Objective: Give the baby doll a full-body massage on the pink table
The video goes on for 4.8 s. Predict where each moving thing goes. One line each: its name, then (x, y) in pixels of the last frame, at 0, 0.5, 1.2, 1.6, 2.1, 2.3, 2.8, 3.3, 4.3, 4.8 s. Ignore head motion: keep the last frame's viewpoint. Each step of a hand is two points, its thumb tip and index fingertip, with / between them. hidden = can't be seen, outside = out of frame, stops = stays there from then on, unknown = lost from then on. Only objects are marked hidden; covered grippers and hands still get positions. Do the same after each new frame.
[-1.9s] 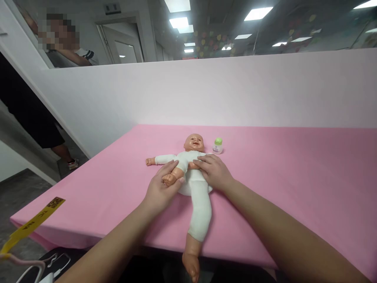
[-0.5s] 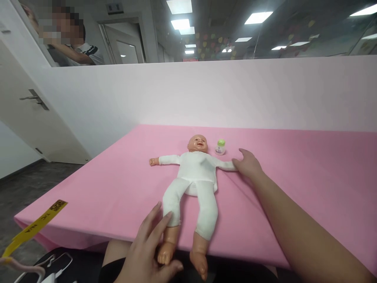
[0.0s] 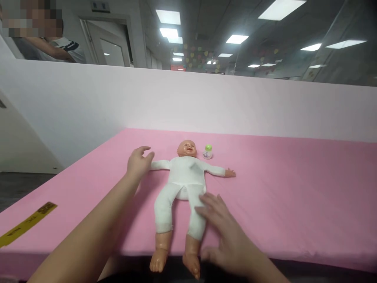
left hand: (152, 155)/(149, 151) (152, 169)/(150, 158) (154, 162)/(148, 156) (171, 158)/(167, 151) (180, 169)/(185, 161) (178, 167)/(178, 155) (161, 160)/(160, 159) (167, 160)/(165, 159) (179, 172)/(187, 162) (164, 159)/(163, 158)
right hand: (197, 257)/(196, 208) (182, 270)/(188, 219) (197, 259)/(200, 225) (206, 213)/(208, 195) (196, 185)/(197, 170) (197, 188)/(199, 172) (214, 245)/(207, 224) (210, 247)/(205, 223) (194, 199)/(197, 180) (207, 238)/(204, 216)

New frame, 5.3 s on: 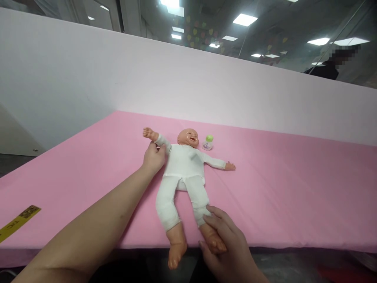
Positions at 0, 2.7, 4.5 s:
right hand: (210, 239)/(206, 217) (214, 237)/(211, 216) (211, 225)/(208, 205)

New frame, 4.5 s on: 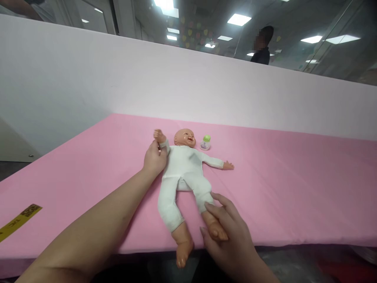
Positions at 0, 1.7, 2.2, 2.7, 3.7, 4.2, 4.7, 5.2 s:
left hand: (165, 148)/(164, 143) (159, 147)/(157, 143) (176, 155)/(181, 148) (174, 155)/(178, 146) (171, 152)/(173, 143) (179, 158)/(185, 151) (163, 148)/(162, 144) (151, 148)/(134, 140)
right hand: (210, 225)/(206, 206) (206, 236)/(201, 214) (201, 198)/(200, 180) (197, 190)/(197, 172) (206, 217)/(203, 198) (197, 187)/(196, 170) (210, 218)/(209, 200) (210, 244)/(203, 222)

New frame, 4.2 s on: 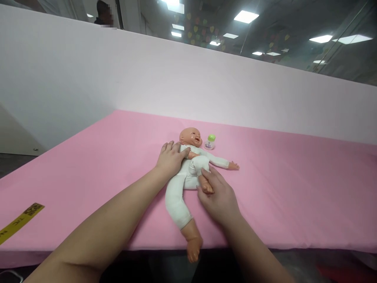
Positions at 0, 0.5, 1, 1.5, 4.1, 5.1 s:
baby doll in white suit: (189, 167) (189, 167) (189, 169) (189, 168) (168, 174) (173, 170)
left hand: (184, 157)/(190, 150) (168, 146)/(167, 142) (156, 145)/(139, 137) (156, 149)/(145, 141) unknown
right hand: (203, 186)/(202, 170) (216, 219)/(215, 200) (216, 244)/(209, 222) (222, 210)/(222, 196) (193, 152)/(180, 158) unknown

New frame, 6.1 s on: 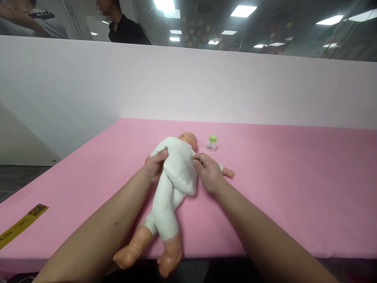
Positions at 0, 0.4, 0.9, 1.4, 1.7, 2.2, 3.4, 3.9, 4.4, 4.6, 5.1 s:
baby doll in white suit: (178, 171) (179, 167) (188, 158) (187, 155) (188, 157) (189, 159) (187, 171) stops
left hand: (171, 151)/(182, 150) (176, 155)/(180, 151) (187, 170)/(187, 169) (173, 163)/(179, 163) (174, 172)/(186, 165) (180, 174)/(177, 159) (186, 168)/(188, 167) (187, 167)/(177, 180) (186, 172)/(188, 171) (186, 172)/(189, 166) (186, 173)/(188, 159)
right hand: (194, 161)/(191, 160) (178, 183)/(186, 156) (189, 171)/(195, 152) (193, 177)/(200, 148) (199, 176)/(197, 150) (197, 174)/(197, 157) (197, 168)/(200, 173) (193, 172)/(197, 178) (192, 173)/(191, 172) (193, 170)/(192, 169) (192, 170)/(189, 163)

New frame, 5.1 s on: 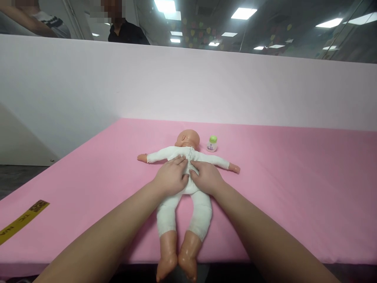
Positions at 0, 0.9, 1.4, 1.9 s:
left hand: (186, 174)/(188, 160) (189, 170)/(190, 154) (187, 173)/(189, 152) (188, 172)/(185, 151)
right hand: (192, 171)/(188, 164) (193, 165)/(193, 154) (192, 168)/(191, 153) unknown

